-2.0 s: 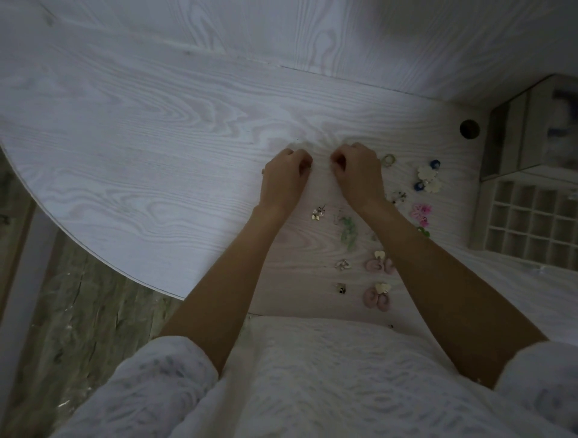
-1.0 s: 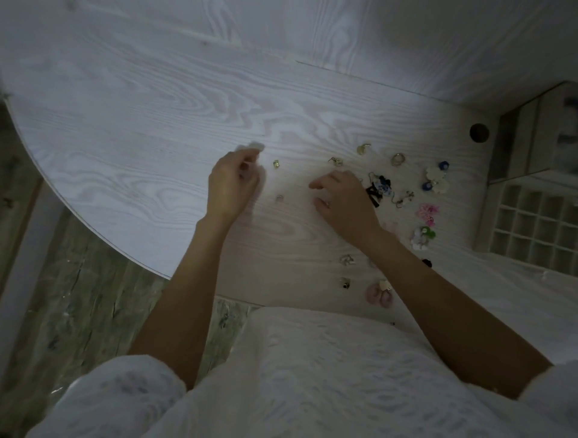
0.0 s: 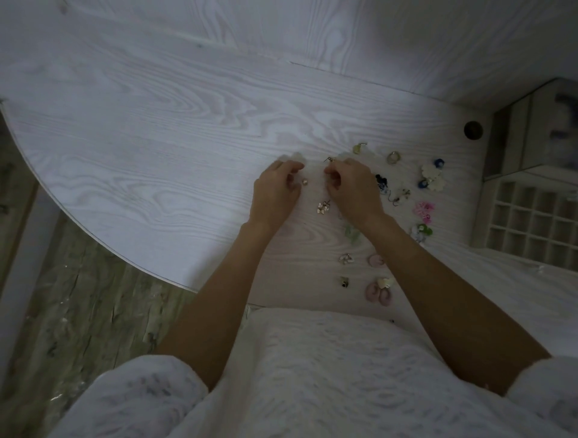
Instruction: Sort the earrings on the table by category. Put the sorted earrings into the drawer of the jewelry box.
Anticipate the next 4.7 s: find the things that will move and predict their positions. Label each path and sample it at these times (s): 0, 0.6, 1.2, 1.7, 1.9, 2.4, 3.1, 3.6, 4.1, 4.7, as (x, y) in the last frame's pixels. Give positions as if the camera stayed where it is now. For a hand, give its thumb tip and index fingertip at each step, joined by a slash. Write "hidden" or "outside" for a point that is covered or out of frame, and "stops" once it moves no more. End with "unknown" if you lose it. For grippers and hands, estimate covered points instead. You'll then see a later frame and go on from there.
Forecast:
small gold earring: (305, 182) (321, 178) stops
black round earring: (425, 260) (425, 260) (425, 260) (425, 260) (425, 260) (425, 260) (425, 260) (432, 267) (511, 251) (511, 195)
left hand: (297, 185)/(301, 168) (308, 189)/(316, 175) (318, 217)/(315, 198) (317, 209)/(314, 202) (314, 211)/(312, 203) (333, 225)/(339, 218) (410, 269)/(410, 259) (415, 268)/(412, 267) (485, 255)/(488, 254) (493, 205)/(508, 190)
right hand: (330, 180)/(328, 171) (332, 182)/(326, 168) (345, 213)/(343, 200) (322, 202)/(324, 197) (324, 206)/(320, 199) (389, 237)/(384, 228) (432, 266)/(427, 254) (437, 272)/(434, 267) (516, 255)/(510, 250) (519, 198)/(516, 191)

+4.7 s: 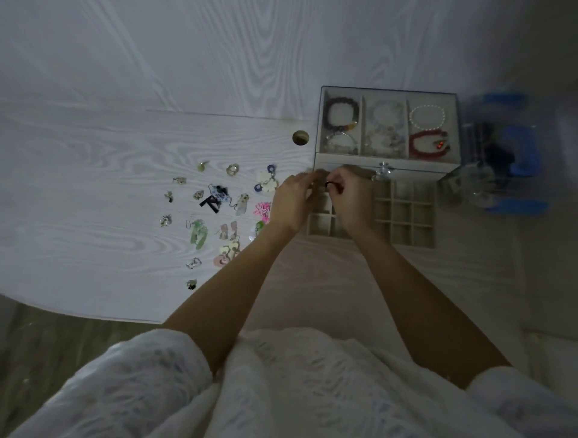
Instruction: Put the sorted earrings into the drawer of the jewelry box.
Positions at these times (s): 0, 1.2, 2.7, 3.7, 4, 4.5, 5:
pink hoop earring with cream top: (221, 258) hidden (317, 200) (320, 204) stops
mauve hoop earring with cream top: hidden hidden hidden hidden hidden (226, 282) (242, 272)
mauve hoop earring with cream top: (230, 290) (230, 290) (230, 290) (230, 290) (230, 290) (233, 281) (269, 268)
left hand: (313, 196)/(321, 180) (222, 266)/(223, 254) (317, 202)/(316, 195) (306, 217)/(311, 210) (244, 239)/(251, 231) (223, 291)/(222, 275) (242, 275)/(239, 270)
right hand: (333, 185)/(328, 180) (244, 266)/(237, 250) (331, 210)/(328, 208) (333, 216)/(324, 206) (291, 241)/(286, 237) (228, 291)/(229, 269) (272, 271)/(265, 265)

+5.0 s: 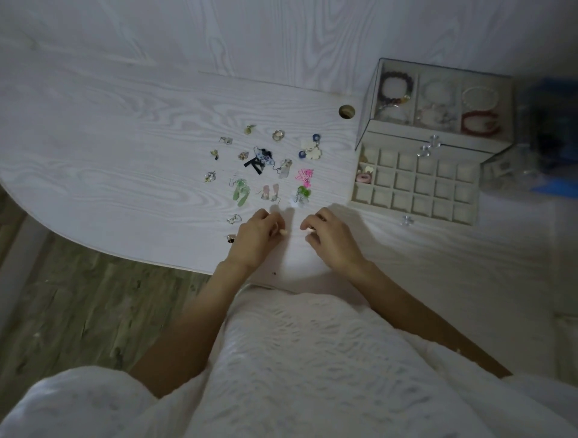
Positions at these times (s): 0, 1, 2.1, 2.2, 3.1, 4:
mauve hoop earring with cream top: (281, 232) (360, 189) (360, 191) stops
mauve hoop earring with cream top: (308, 231) (367, 195) hidden hidden hidden hidden
pale pink drop earring: (275, 191) (275, 191) (275, 191) (275, 191) hidden (381, 188)
left hand: (282, 235)/(279, 230) (357, 187)/(357, 182) (356, 197)/(355, 181) (351, 199)/(355, 182) (266, 196)/(264, 191) (295, 208)/(291, 213)
right hand: (312, 233)/(305, 227) (374, 202)/(370, 196) (368, 198)/(364, 200) (367, 198)/(362, 202) (284, 201)/(283, 197) (378, 186)/(388, 186)

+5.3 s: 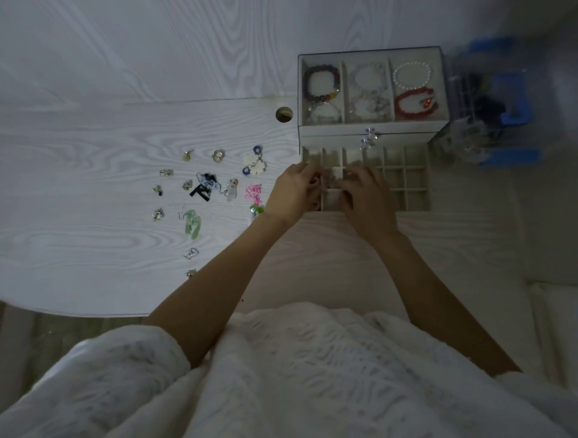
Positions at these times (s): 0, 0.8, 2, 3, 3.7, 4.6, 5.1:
white flower earrings with green beads: (256, 212) (260, 219) (333, 199) stops
green leaf earrings: (192, 223) (192, 223) (192, 223) (189, 221) hidden (331, 160) (329, 166)
left hand: (317, 187)/(319, 175) (254, 228)/(252, 215) (328, 203)/(329, 191) (188, 222)/(185, 209) (223, 231)/(227, 221) (324, 164)/(329, 153) (319, 175)/(325, 157)
right hand: (346, 194)/(340, 184) (264, 219)/(261, 209) (338, 202)/(340, 191) (193, 225)/(194, 209) (280, 234)/(283, 238) (341, 175)/(336, 165) (338, 172)/(335, 166)

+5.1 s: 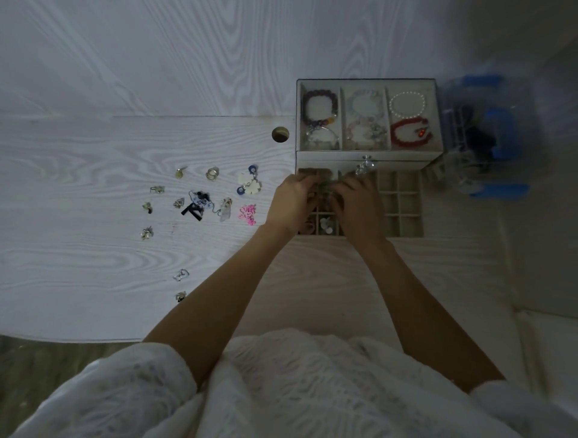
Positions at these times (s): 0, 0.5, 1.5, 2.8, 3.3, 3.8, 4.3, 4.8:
cream flower earring with blue bead: (248, 189) (248, 189) (248, 189) (243, 193) (245, 183) (265, 189) (263, 205) (287, 180)
cream flower earring with blue bead: (250, 173) (250, 173) (250, 173) (271, 172) (271, 177) (276, 189) (277, 192) (298, 181)
left hand: (315, 198)/(322, 180) (319, 191)/(320, 188) (220, 233)/(222, 227) (239, 176)/(241, 174) (251, 186)/(246, 173) (264, 190)/(266, 181) (262, 209)/(270, 186) (288, 187)/(287, 174)
right hand: (335, 196)/(331, 189) (334, 186)/(336, 190) (277, 228)/(270, 224) (274, 189)/(268, 179) (272, 191)/(268, 177) (277, 193)/(272, 188) (287, 198)/(278, 189) (299, 183)/(296, 177)

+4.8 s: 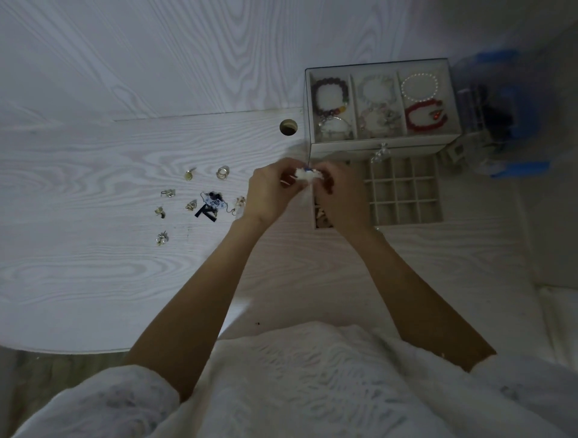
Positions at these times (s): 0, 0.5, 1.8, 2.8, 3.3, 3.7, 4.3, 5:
cream flower earring with blue bead: (303, 174) (363, 180) (362, 197) (362, 194) stops
cream flower earring with blue bead: (314, 174) (374, 186) hidden hidden hidden hidden hidden hidden
bright pink earring: (262, 211) (262, 211) (262, 211) (262, 211) (262, 211) (264, 214) (268, 219) (259, 243)
bright pink earring: (268, 213) (268, 213) (268, 213) (268, 213) (268, 213) (268, 213) (268, 213) (281, 245)
left hand: (304, 181)/(302, 167) (359, 183)/(358, 171) (351, 200)/(357, 193) (343, 199)/(360, 191) (345, 211)/(364, 197) (266, 208)/(270, 194) (266, 222)/(263, 220) (260, 244)/(256, 244)
right hand: (316, 176)/(312, 170) (381, 193)/(378, 185) (372, 192)/(374, 191) (374, 196)/(377, 192) (367, 195)/(372, 191) (306, 204)/(299, 191) (284, 229)/(278, 213) (292, 242)/(280, 233)

